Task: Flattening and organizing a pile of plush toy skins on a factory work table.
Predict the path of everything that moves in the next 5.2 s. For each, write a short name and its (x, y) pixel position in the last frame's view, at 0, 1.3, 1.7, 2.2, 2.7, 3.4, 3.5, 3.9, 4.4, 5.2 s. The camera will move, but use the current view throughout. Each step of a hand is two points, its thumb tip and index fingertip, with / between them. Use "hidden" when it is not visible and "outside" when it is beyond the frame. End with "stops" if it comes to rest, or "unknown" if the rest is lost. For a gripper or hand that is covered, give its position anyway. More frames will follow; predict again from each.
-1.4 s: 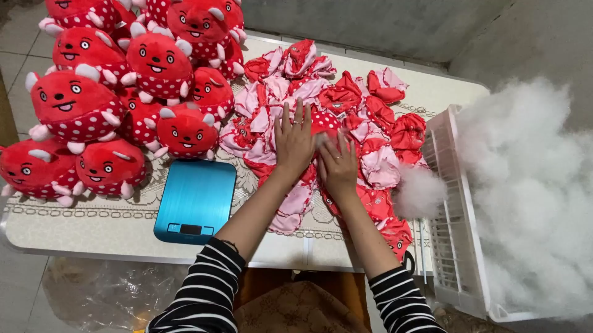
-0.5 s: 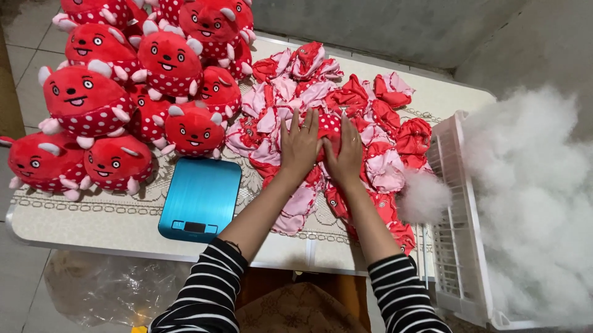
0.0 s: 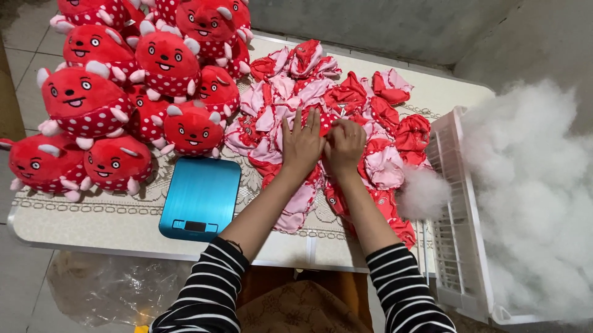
red polka-dot plush toy skin, partly stuffed: (321, 126) (321, 128) (328, 133) (322, 127) (332, 130) (331, 126) (333, 127) (331, 121) (327, 120) (324, 118)
left hand: (322, 135)/(319, 110) (316, 146)/(321, 129) (319, 137)/(325, 116) (316, 144)/(325, 128) (329, 130)/(341, 110) (321, 129)/(334, 105) (325, 126)/(341, 101) (328, 124)/(334, 105) (319, 118)/(325, 100) (322, 134)/(331, 109)
right hand: (332, 133)/(331, 138) (326, 130)/(334, 111) (329, 138)/(331, 104) (330, 127)/(328, 111) (327, 139)/(344, 113) (322, 133)/(340, 107) (324, 136)/(344, 109) (326, 128)/(345, 103) (324, 130)/(337, 107) (324, 123)/(336, 101)

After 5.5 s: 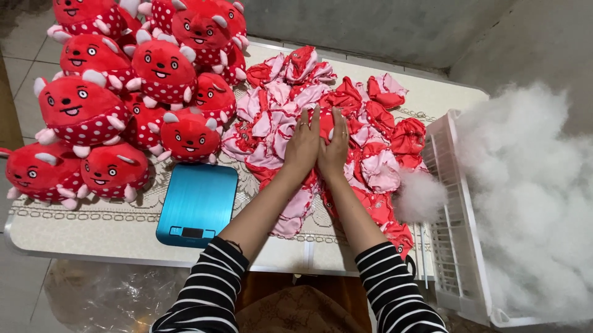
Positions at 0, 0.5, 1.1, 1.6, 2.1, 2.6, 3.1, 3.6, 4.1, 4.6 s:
left hand: (315, 136)/(317, 107) (313, 136)/(318, 116) (314, 129)/(319, 113) (319, 130)/(330, 111) (310, 129)/(316, 117) (318, 124)/(323, 109) (309, 131)/(316, 113) (308, 131)/(313, 118) (310, 120)/(315, 105) (313, 137)/(317, 123)
right hand: (319, 134)/(334, 109) (315, 113)/(315, 110) (323, 134)/(322, 115) (317, 128)/(330, 104) (326, 129)/(321, 121) (313, 128)/(324, 107) (316, 124)/(311, 120) (312, 139)/(325, 117) (310, 130)/(321, 103) (320, 124)/(316, 118)

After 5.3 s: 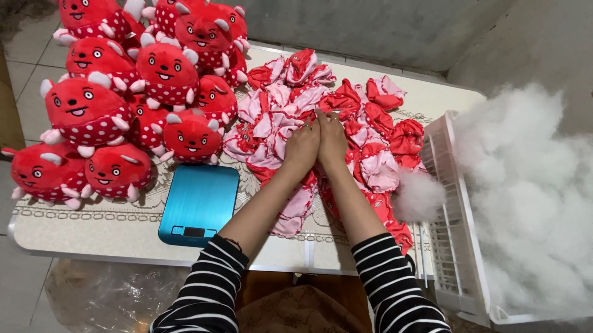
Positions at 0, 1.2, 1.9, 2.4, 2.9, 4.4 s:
left hand: (312, 132)/(317, 123) (319, 135)/(327, 107) (312, 132)/(318, 114) (314, 132)/(318, 113) (310, 137)/(313, 112) (302, 127)/(309, 107)
right hand: (317, 129)/(314, 110) (321, 143)/(333, 116) (316, 142)/(322, 113) (321, 138)/(327, 113) (314, 135)/(336, 109) (305, 127)/(311, 107)

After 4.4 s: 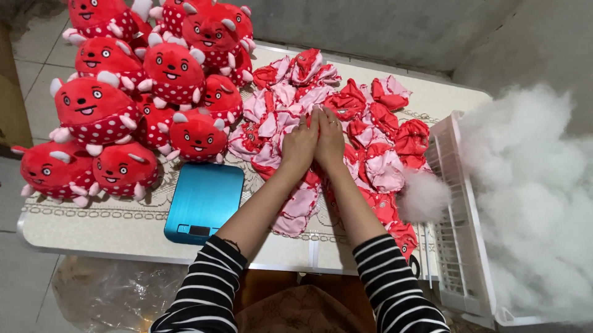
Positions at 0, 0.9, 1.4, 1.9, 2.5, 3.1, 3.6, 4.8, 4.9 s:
red polka-dot plush toy skin, partly stuffed: (313, 129) (316, 130) (317, 127) (320, 129) (317, 131) (321, 133) (316, 137) (326, 140) (326, 140)
ball of white stuffing: (424, 197) (424, 197) (424, 197) (424, 197) (424, 197) (424, 197) (424, 197) (414, 185) (423, 181)
left hand: (308, 130)/(315, 109) (311, 130)/(320, 110) (316, 138)/(319, 124) (317, 129)/(323, 111) (311, 141)/(311, 125) (317, 138)/(323, 119) (311, 145)/(314, 126) (401, 184)/(416, 164) (404, 188)/(422, 165)
right hand: (311, 130)/(317, 109) (308, 135)/(319, 111) (317, 121)/(322, 108) (319, 134)/(323, 112) (315, 133)/(318, 115) (323, 143)/(327, 118) (312, 147)/(315, 123) (407, 195)/(419, 166) (425, 191)/(441, 167)

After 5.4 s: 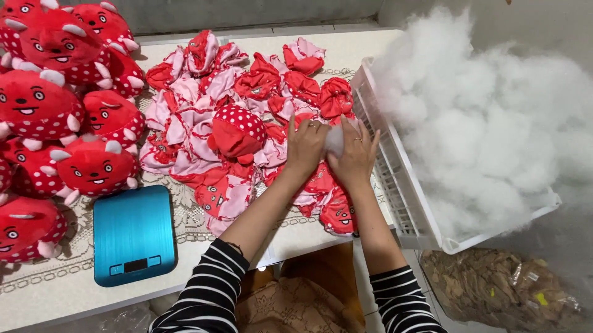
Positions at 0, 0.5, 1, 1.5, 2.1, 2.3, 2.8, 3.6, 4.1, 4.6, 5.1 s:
red polka-dot plush toy skin, partly stuffed: (238, 131) (238, 131) (238, 131) (238, 131) (238, 131) (238, 131) (238, 131) (219, 139) stops
ball of white stuffing: (335, 142) (333, 143) (332, 142) (344, 142) (357, 156) stops
wad of white stuffing: hidden hidden hidden (320, 138) (310, 135) (301, 130) (245, 133) (228, 138) (243, 123) hidden hidden
left hand: (325, 134)/(327, 128) (324, 131)/(327, 121) (315, 129)/(314, 133) (308, 124)/(308, 128) (304, 121)/(303, 120) (298, 122)/(296, 120) (247, 140)/(238, 117) (219, 144)/(220, 108) (223, 137)/(224, 114) (216, 120)/(216, 98) (220, 119)/(218, 107)
right hand: (331, 154)/(342, 118) (330, 136)/(332, 129) (338, 135)/(337, 136) (344, 134)/(344, 136) (310, 142)/(312, 115) (301, 137)/(301, 110) (251, 132)/(243, 119) (236, 145)/(227, 124) (243, 137)/(249, 113) (236, 131)/(229, 108) (233, 123)/(222, 108)

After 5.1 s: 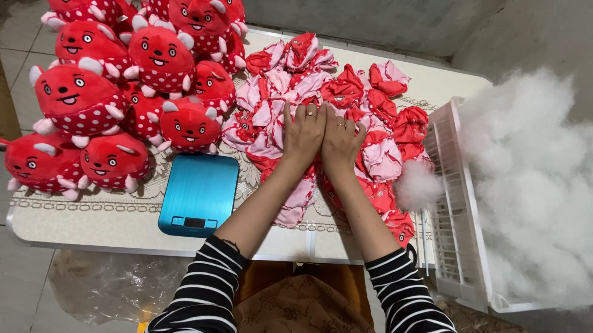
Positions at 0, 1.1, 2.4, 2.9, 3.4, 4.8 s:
small tuft of white stuffing: hidden (350, 121) (361, 140) stops
left hand: (320, 115)/(323, 104) (301, 115)/(299, 113) (309, 131)/(306, 95) (314, 128)/(308, 106) (307, 131)/(309, 114) (313, 122)/(316, 106)
right hand: (333, 122)/(328, 106) (346, 121)/(354, 117) (325, 128)/(322, 122) (316, 132)/(319, 128) (312, 117)/(319, 103) (312, 123)/(316, 109)

